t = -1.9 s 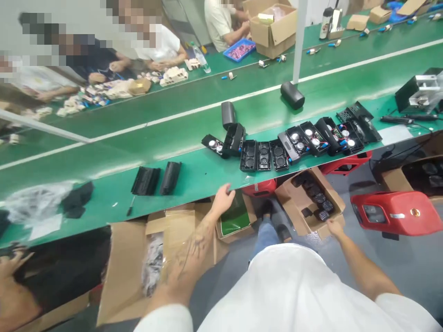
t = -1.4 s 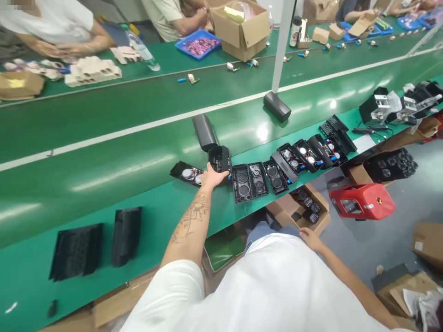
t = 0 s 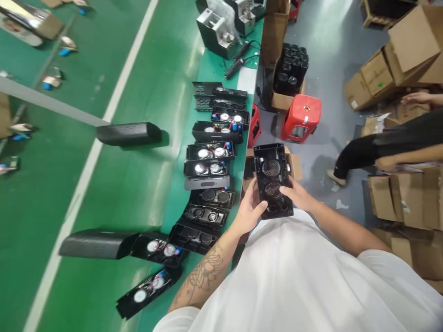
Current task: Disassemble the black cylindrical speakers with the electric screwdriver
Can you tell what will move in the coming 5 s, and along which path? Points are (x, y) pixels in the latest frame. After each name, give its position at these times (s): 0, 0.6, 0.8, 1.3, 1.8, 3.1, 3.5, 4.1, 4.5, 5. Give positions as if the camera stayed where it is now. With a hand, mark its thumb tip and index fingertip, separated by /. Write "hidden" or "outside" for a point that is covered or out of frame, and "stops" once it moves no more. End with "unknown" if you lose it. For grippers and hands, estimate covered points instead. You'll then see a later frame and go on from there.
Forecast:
empty black speaker housing: (273, 179) (316, 176) (319, 163) (340, 181) hidden (252, 111) (227, 97) stops
closed black cylindrical speaker: (129, 135) (129, 135) (129, 135) (129, 135) (129, 135) (129, 135) (129, 135) (159, 127) (179, 122) (189, 124)
left hand: (268, 200)/(261, 175) (298, 200)/(287, 170) (306, 186)/(294, 163) (287, 191)/(282, 189) unknown
right hand: (279, 187)/(271, 176) (311, 188)/(295, 174) (310, 176)/(301, 169) (331, 178)/(330, 183) unknown

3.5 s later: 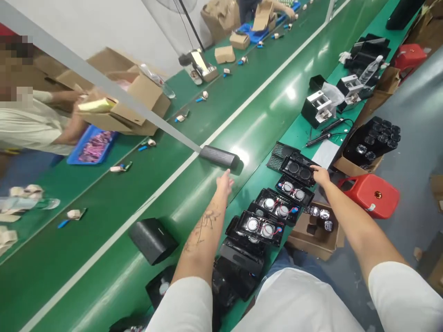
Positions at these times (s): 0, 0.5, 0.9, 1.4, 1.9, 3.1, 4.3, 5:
closed black cylindrical speaker: (220, 158) (236, 164) (247, 168) (253, 175) hidden (250, 175) stops
open speaker with drivers and battery: (276, 208) (276, 208) (276, 208) (276, 208) (276, 208) (340, 270) outside outside
right hand: (308, 166)/(311, 169) (313, 171)/(320, 164) (328, 201)/(334, 196) (294, 220)/(294, 225) (293, 218)/(292, 222) (379, 304)/(363, 272) outside/(437, 317) outside

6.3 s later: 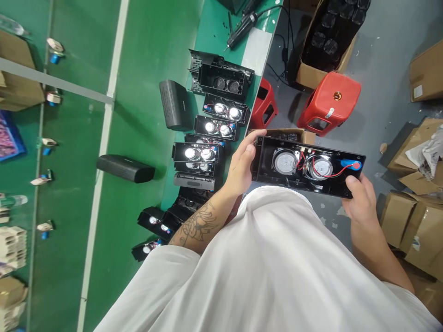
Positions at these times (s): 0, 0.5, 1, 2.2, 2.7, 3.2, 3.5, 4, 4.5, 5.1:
open speaker with drivers and battery: (308, 167) (296, 162) (289, 152) (290, 168) (293, 167) (293, 166) (293, 169) (274, 161) (204, 156) (213, 159)
open speaker with drivers and battery: (216, 128) (216, 128) (216, 128) (224, 127) (217, 126) (218, 128) (222, 129) (220, 127) (208, 122) (208, 122)
open speaker with drivers and battery: (226, 110) (226, 110) (226, 110) (226, 110) (226, 110) (226, 110) (226, 110) (226, 110) (226, 110) (236, 115)
left hand: (251, 144)/(267, 133) (236, 145)/(252, 132) (228, 140)/(233, 142) (208, 128)/(209, 123) (196, 126)/(198, 124) (196, 127)/(198, 125) (201, 127)/(204, 124) (202, 122)/(201, 114) (170, 148)/(178, 145) (189, 158)/(190, 147)
right hand: (347, 175)/(333, 166) (329, 167)/(324, 162) (302, 155)/(300, 159) (295, 180)/(291, 185) (297, 180)/(290, 185) (297, 180)/(290, 185) (295, 181)/(289, 187) (278, 173)/(276, 176) (221, 164)/(231, 161) (253, 120)/(261, 122)

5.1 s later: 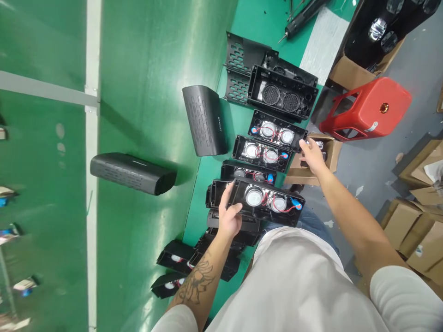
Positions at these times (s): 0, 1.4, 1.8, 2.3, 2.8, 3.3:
open speaker with drivers and battery: (267, 201) (273, 203) (276, 210) (258, 226) (244, 232) (241, 237)
open speaker with drivers and battery: (278, 133) (291, 140) (290, 135) (274, 118) (270, 122) (270, 122)
open speaker with drivers and battery: (216, 195) (216, 195) (216, 195) (216, 195) (216, 195) (235, 199)
left hand: (241, 203)/(234, 182) (249, 205)/(240, 180) (253, 213)/(243, 188) (234, 232)/(225, 207) (222, 241)/(213, 221) (220, 250)/(208, 232)
right hand: (299, 141)/(303, 140) (315, 144)/(315, 148) (312, 139)/(311, 140) (298, 124)/(298, 128) (289, 144)/(296, 126) (272, 199)/(269, 165)

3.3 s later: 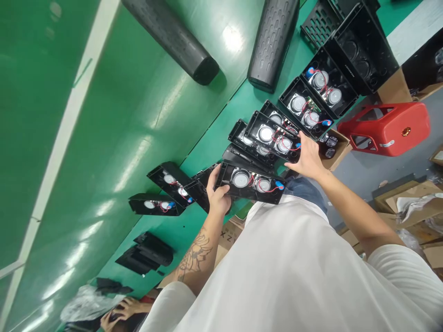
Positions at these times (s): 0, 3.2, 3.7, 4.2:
open speaker with drivers and battery: (251, 183) (122, 283) (128, 284) hidden
open speaker with drivers and battery: (275, 138) (128, 270) (136, 270) hidden
left hand: (227, 186)/(219, 166) (132, 278)/(139, 270) unknown
right hand: (284, 166)/(296, 133) (143, 273)/(148, 257) (240, 232)/(249, 227) (292, 155)/(295, 154)

